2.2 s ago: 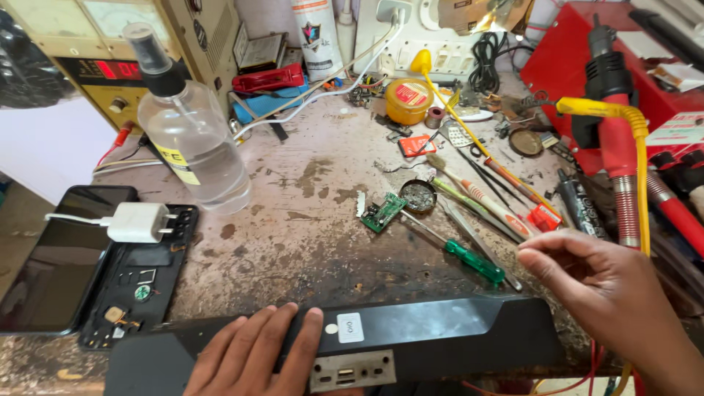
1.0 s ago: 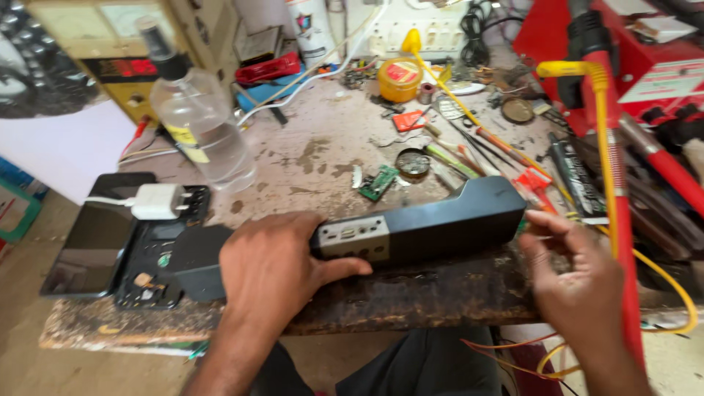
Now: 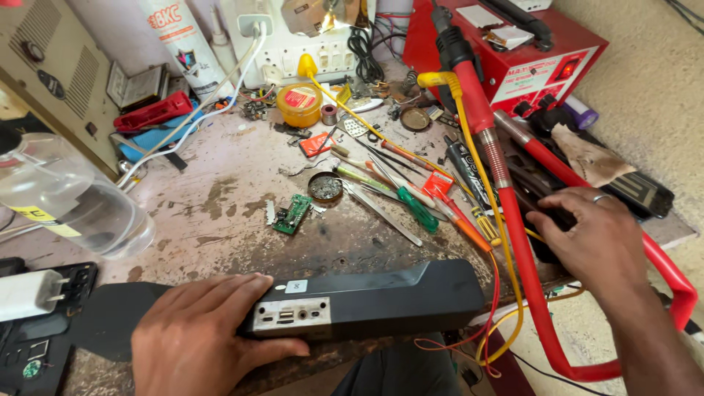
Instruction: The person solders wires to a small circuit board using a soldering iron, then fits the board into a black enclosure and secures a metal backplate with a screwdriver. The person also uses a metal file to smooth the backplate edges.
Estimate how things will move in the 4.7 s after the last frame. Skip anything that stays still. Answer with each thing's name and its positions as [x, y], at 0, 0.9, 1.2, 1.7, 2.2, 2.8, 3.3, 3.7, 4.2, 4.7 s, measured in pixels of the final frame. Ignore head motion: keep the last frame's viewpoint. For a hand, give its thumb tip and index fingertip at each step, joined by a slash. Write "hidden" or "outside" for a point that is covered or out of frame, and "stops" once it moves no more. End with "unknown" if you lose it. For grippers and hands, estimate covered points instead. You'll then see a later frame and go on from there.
long black speaker enclosure: [288, 306] [276, 296] [273, 295] [261, 319] [242, 321] [240, 312] [237, 315] [236, 313] [257, 299] [237, 312]
green-handled screwdriver: [405, 196] [405, 196] [396, 190] [397, 248] [415, 282] [300, 259] [282, 203] [219, 264] [204, 269] [203, 274]
left hand: [299, 344]/[260, 281] [299, 324]/[253, 263] [291, 323]/[248, 273] [278, 355]/[237, 297] [270, 349]/[176, 303] [268, 341]/[188, 287] [266, 344]/[183, 283] [268, 342]/[176, 276] [282, 337]/[189, 281] [269, 338]/[165, 286]
right hand: [530, 215]/[547, 198] [420, 230]/[427, 215] [405, 213]/[416, 190] [411, 242]/[416, 219] [411, 256]/[407, 223] [308, 280]/[296, 212] [284, 254]/[283, 166] [230, 294]/[215, 211] [205, 307]/[185, 233] [222, 301]/[191, 234]

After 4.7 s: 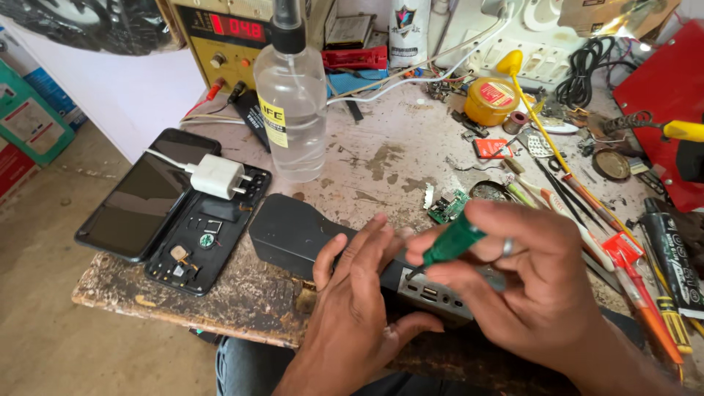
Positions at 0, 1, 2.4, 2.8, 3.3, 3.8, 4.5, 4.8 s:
green-handled screwdriver: [449, 244] [460, 236] [446, 253] [463, 250] [452, 268] [451, 261] stops
left hand: [436, 325]/[383, 232] [424, 321]/[394, 245] [419, 320]/[390, 246] [417, 318]/[389, 245] [412, 316]/[387, 244] [408, 316]/[388, 244] [415, 316]/[390, 248] [408, 319]/[389, 247]
right hand: [442, 276]/[477, 206] [432, 281]/[485, 210] [436, 280]/[451, 210] [441, 279]/[468, 203] [440, 283]/[465, 225] [441, 279]/[471, 218] [448, 277]/[478, 216] [444, 284]/[477, 221]

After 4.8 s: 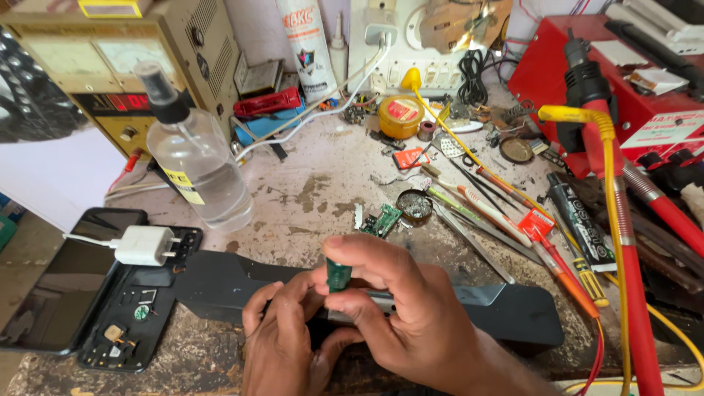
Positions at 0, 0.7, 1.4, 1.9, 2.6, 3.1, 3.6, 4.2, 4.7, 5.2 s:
long black speaker enclosure: [363, 301] [364, 302] [358, 311] [350, 319] [398, 335] [301, 262] [273, 257] [280, 259] [272, 258] [272, 258]
green-handled screwdriver: [338, 275] [515, 181] [489, 190] stops
small green circuit board: [382, 221] [382, 221] [382, 221] [382, 221] [382, 221] [382, 221] [373, 229] [355, 224] stops
orange and red soldering iron: [565, 275] [565, 275] [565, 275] [565, 275] [565, 275] [565, 275] [565, 275] [565, 275] [565, 275] [579, 332]
metal tweezers: [474, 242] [474, 242] [474, 242] [474, 242] [474, 242] [474, 242] [474, 242] [474, 242] [474, 242] [460, 232]
left hand: [348, 335]/[308, 273] [358, 334]/[342, 298] [349, 338]/[333, 284] [342, 345]/[324, 289] [397, 381]/[357, 316] [300, 312]/[272, 244] outside/[244, 316] outside/[208, 328] outside [524, 273]/[463, 208]
right hand: [334, 299]/[337, 239] [465, 209]/[531, 141] [387, 355]/[390, 279] [408, 367]/[404, 275] outside/[437, 350] outside/[324, 345] [361, 253]/[368, 213] [416, 293]/[419, 254] [564, 362]/[609, 331] [564, 354]/[583, 327]

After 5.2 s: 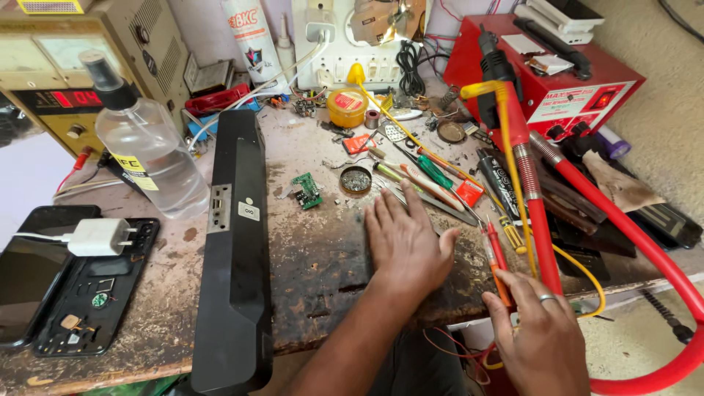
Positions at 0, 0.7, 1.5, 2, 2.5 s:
small green circuit board: [306, 191] [306, 191] [293, 163] [262, 183] hidden
orange and red soldering iron: [496, 267] [438, 145] [452, 159] stops
metal tweezers: [398, 198] [405, 187] [413, 176] [413, 176] hidden
white and orange toothbrush: [422, 181] [429, 169] [405, 160] stops
thin yellow-green brush: [412, 185] [415, 163] [393, 156] stops
small round tin of screws: [355, 180] [355, 180] [340, 174] [330, 170] [358, 161]
left hand: [455, 228]/[400, 178] [447, 204]/[412, 161] [288, 365]/[225, 333] [271, 356]/[213, 321] [290, 170]/[280, 169]
right hand: [488, 290]/[501, 265] [444, 147]/[448, 138] [292, 162]/[296, 160] [305, 169]/[303, 161] [388, 173]/[378, 192]

